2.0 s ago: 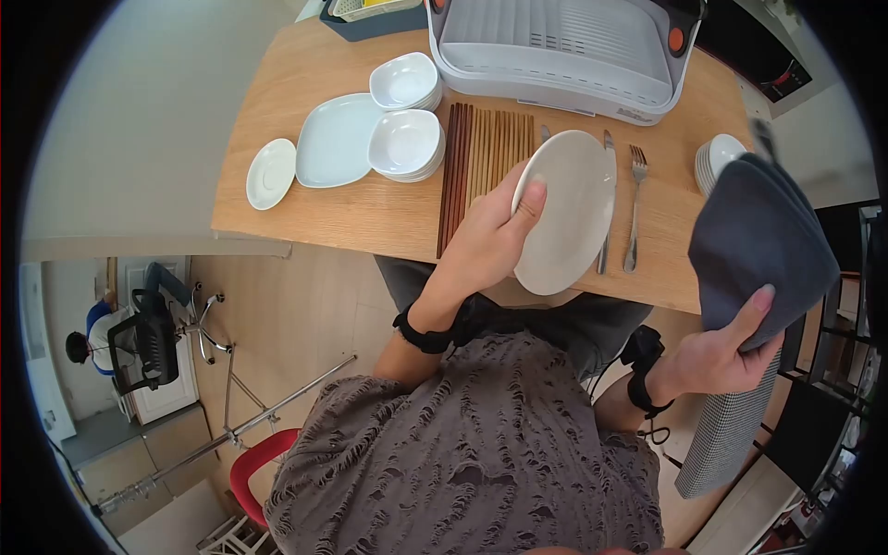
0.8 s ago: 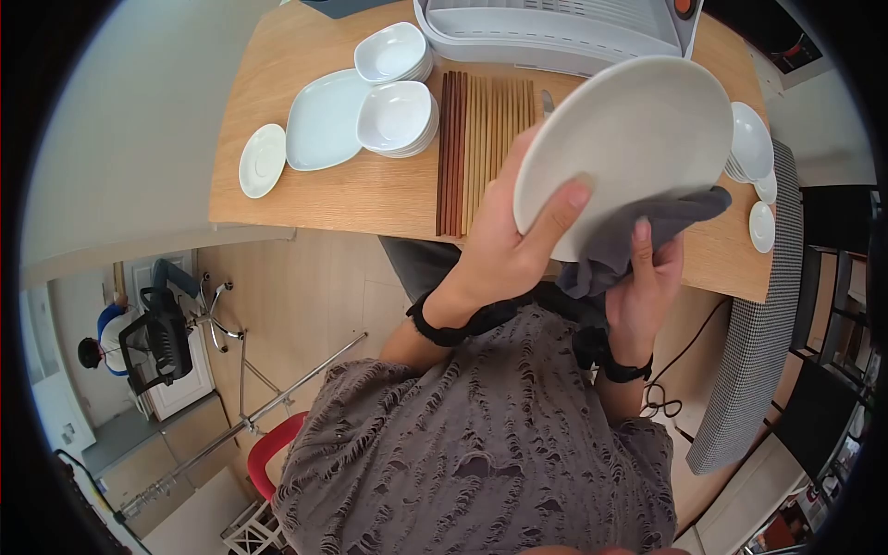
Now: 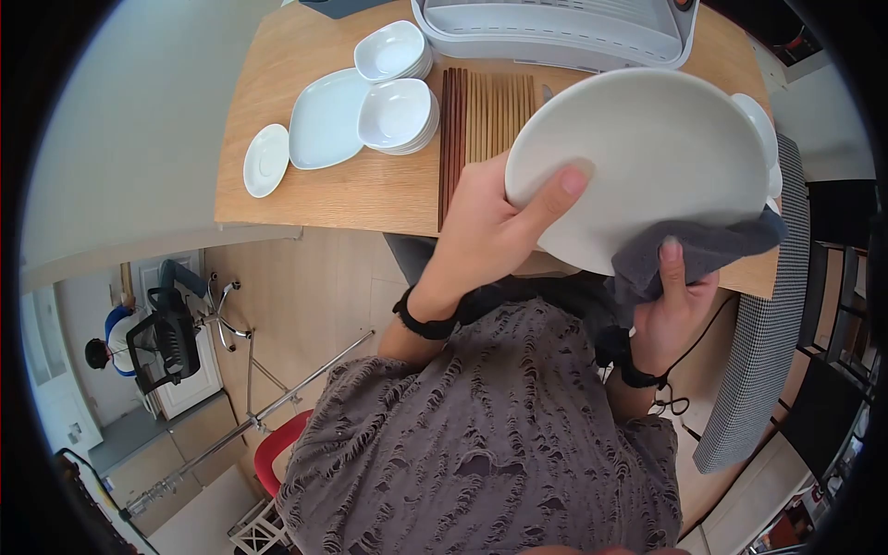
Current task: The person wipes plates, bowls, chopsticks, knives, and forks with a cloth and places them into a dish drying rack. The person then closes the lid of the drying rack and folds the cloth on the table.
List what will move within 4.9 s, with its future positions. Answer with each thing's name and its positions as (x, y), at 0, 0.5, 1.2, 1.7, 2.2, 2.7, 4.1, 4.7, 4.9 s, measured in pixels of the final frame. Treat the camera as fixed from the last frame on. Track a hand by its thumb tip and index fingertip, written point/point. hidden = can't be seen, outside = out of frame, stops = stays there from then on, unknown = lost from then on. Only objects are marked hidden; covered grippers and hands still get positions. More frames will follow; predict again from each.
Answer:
large round cream plate: (638, 172) (636, 163) (631, 163) (577, 112) outside outside outside outside outside
dark gray cloth: (687, 253) (676, 261) (673, 258) (695, 212) (722, 244) (729, 257) (710, 252) stops
left hand: (573, 166)/(575, 159) (554, 150)/(560, 131) (573, 144)/(574, 133) (530, 108)/(519, 100) outside outside outside outside outside
right hand: (666, 248)/(680, 227) (646, 257)/(662, 235) (654, 251)/(657, 236) (693, 216)/(679, 209) (734, 257)/(718, 242) (739, 266)/(724, 252) (721, 261)/(706, 248) stops

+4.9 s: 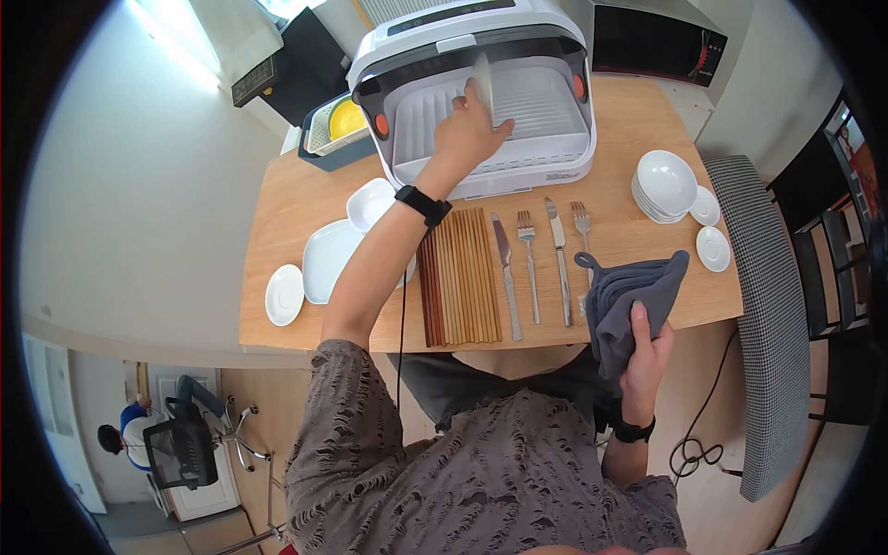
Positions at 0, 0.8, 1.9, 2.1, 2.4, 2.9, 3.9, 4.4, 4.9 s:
dark gray cloth: (633, 304) (669, 312) (665, 291) (664, 293) (681, 299) (634, 299) (606, 292) (652, 292) (621, 283)
round white bowl: (667, 182) (667, 181) (645, 269) (641, 292) (630, 285) (601, 313) (597, 260) (528, 252) (563, 328)
left hand: (503, 124)/(470, 85) (650, 174)/(621, 202) (605, 269)/(602, 259) (602, 300)/(600, 285) (594, 284)/(594, 262) (569, 311)/(578, 277) (571, 302)/(569, 235) (508, 234)/(514, 215) (577, 299)/(564, 287)
right hand: (640, 305)/(629, 303) (678, 325)/(670, 313) (646, 298)/(673, 277) (642, 300)/(656, 282) (669, 305)/(679, 288) (661, 329)/(656, 278) (593, 301)/(605, 260) (678, 313)/(668, 272) (636, 334)/(616, 279)

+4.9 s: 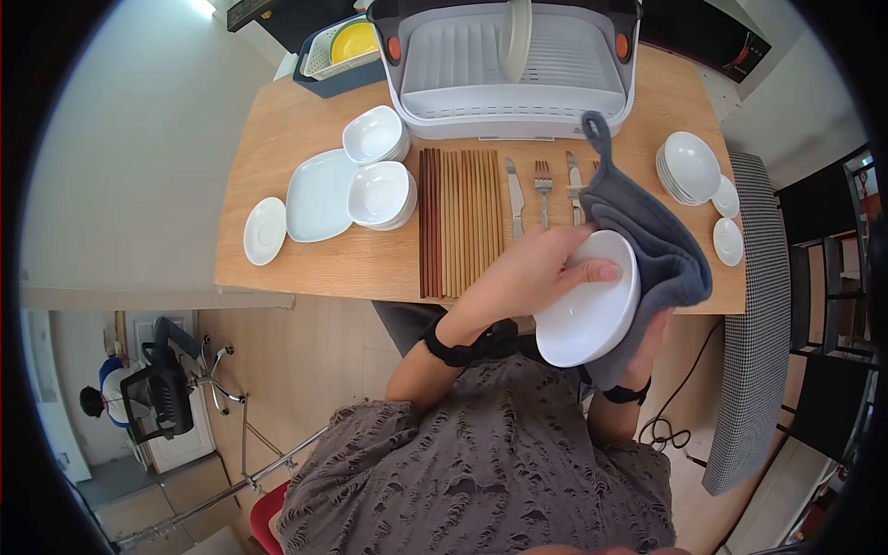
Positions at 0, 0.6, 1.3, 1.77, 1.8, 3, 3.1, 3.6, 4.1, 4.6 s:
dark gray cloth: (655, 261) (675, 304) (691, 330) (681, 324) (680, 324) (725, 312) (716, 292) (673, 289) (700, 300) (646, 286)
round white bowl: (588, 300) (597, 73) (568, 41) stops
round white bowl: (691, 166) (691, 166) (691, 166) (691, 166) (691, 166) (690, 212) (678, 279) (653, 290) (670, 280) (645, 237)
left hand: (615, 273)/(596, 255) (588, 86)/(587, 78) (570, 44)/(565, 49) (617, 68)/(588, 57) (629, 65)/(598, 55) (648, 198)/(657, 167) (650, 252)/(681, 209) (613, 302)/(656, 271) (659, 290)/(679, 248) (646, 244)/(639, 220)
right hand: (667, 320)/(646, 255) (716, 320)/(695, 295) (725, 345)/(706, 330) (716, 340)/(698, 319) (716, 338)/(698, 318) (747, 366)/(748, 321) (727, 350)/(731, 300) (659, 294)/(677, 273) (704, 292)/(706, 279) (597, 308)/(635, 259)

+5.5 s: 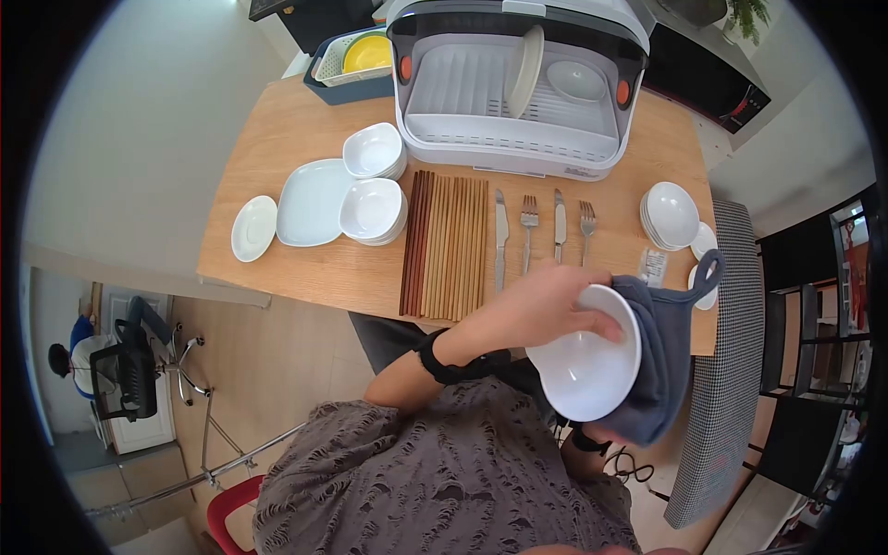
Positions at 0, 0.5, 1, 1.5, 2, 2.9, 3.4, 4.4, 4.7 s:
dark gray cloth: (659, 354) (664, 319) (626, 300) (647, 352) (652, 355) (660, 353) (657, 369) (629, 307) (614, 291)
round white bowl: (587, 354) (593, 339) (620, 268) (604, 199) (588, 97) (579, 78) stops
round white bowl: (672, 214) (672, 214) (672, 214) (672, 214) (672, 214) (672, 214) (673, 214) (612, 292) (586, 293)
left hand: (613, 332)/(599, 305) (610, 300)/(596, 286) (607, 273)/(611, 234) (589, 205)/(587, 176) (584, 107)/(579, 103) (674, 168)/(656, 157) (653, 206)/(639, 209) (576, 288)/(614, 243) (558, 297)/(600, 256)
right hand: (697, 395)/(689, 327) (651, 379)/(650, 321) (581, 319)/(618, 290) (685, 376)/(662, 343) (689, 378)/(665, 346) (696, 368)/(672, 341) (694, 385)/(678, 358) (628, 316)/(677, 273) (607, 283)/(626, 256)

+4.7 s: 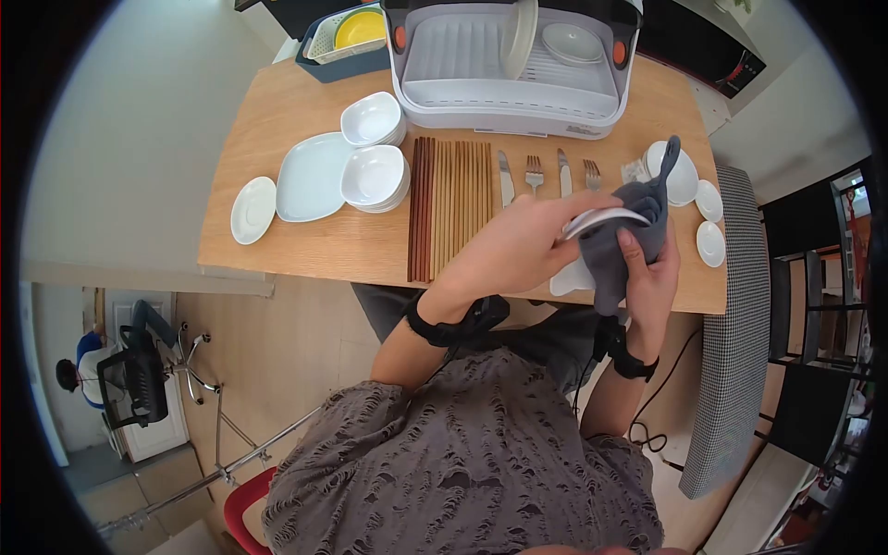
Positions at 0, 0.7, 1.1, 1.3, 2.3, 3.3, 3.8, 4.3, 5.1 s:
dark gray cloth: (627, 239) (628, 245) (635, 246) (638, 248) (683, 268) (674, 287) (669, 283) (682, 294) (689, 300)
round white bowl: (599, 241) (603, 233) (628, 206) (612, 227) (617, 140) (575, 41) stops
left hand: (573, 243)/(612, 200) (583, 229)/(600, 200) (608, 200)/(610, 176) (601, 217)/(601, 195) (590, 125)/(594, 116) (573, 47)/(568, 52) (590, 68)/(566, 54) (668, 170)/(640, 173) (667, 148)/(650, 156)
right hand: (620, 230)/(636, 204) (619, 232)/(634, 217) (632, 226)/(641, 217) (639, 234)/(654, 223) (693, 263)/(686, 254) (678, 285)/(677, 277) (676, 282)/(671, 276) (694, 297)/(688, 285) (709, 337)/(711, 291)

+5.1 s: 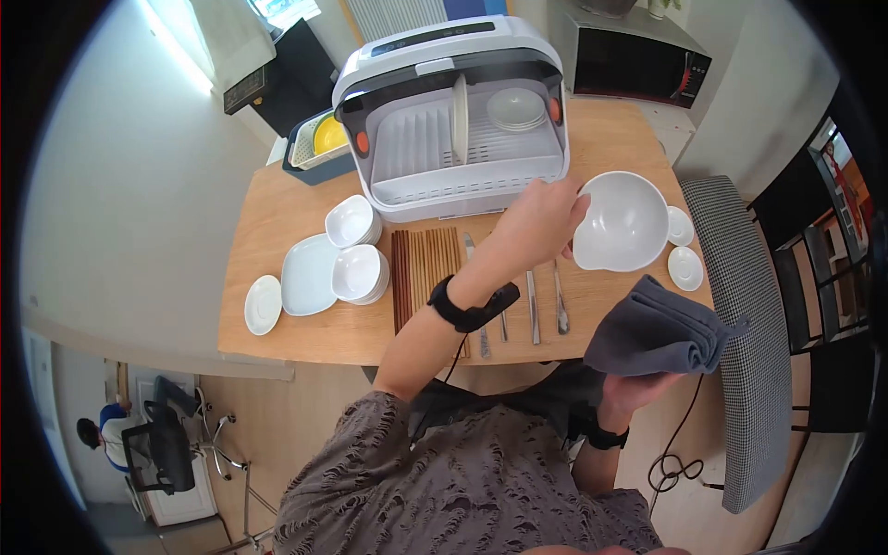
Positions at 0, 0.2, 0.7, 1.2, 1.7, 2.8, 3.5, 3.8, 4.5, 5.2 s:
dark gray cloth: (656, 334) (639, 330) (590, 312) (625, 311) (619, 310) (621, 302) (652, 320) (662, 331) stops
round white bowl: (620, 221) (597, 275) (562, 332) (613, 294) (584, 318) (581, 296) (547, 188) (516, 122) (522, 106) (520, 105)
left hand: (584, 202)/(573, 214) (555, 266)/(557, 250) (525, 339)/(549, 302) (573, 324)/(574, 281) (548, 333)/(555, 291) (547, 312)/(554, 280) (512, 193)/(543, 206) (509, 141)/(522, 141) (529, 119)/(533, 125) (614, 212)/(598, 234)
right hand: (683, 364)/(679, 319) (636, 341)/(637, 309) (583, 329)/(586, 299) (605, 308)/(608, 294) (599, 312)/(610, 299) (584, 310)/(589, 298) (657, 324)/(644, 314) (657, 335)/(652, 326) (663, 334)/(657, 326) (664, 339)/(657, 329)

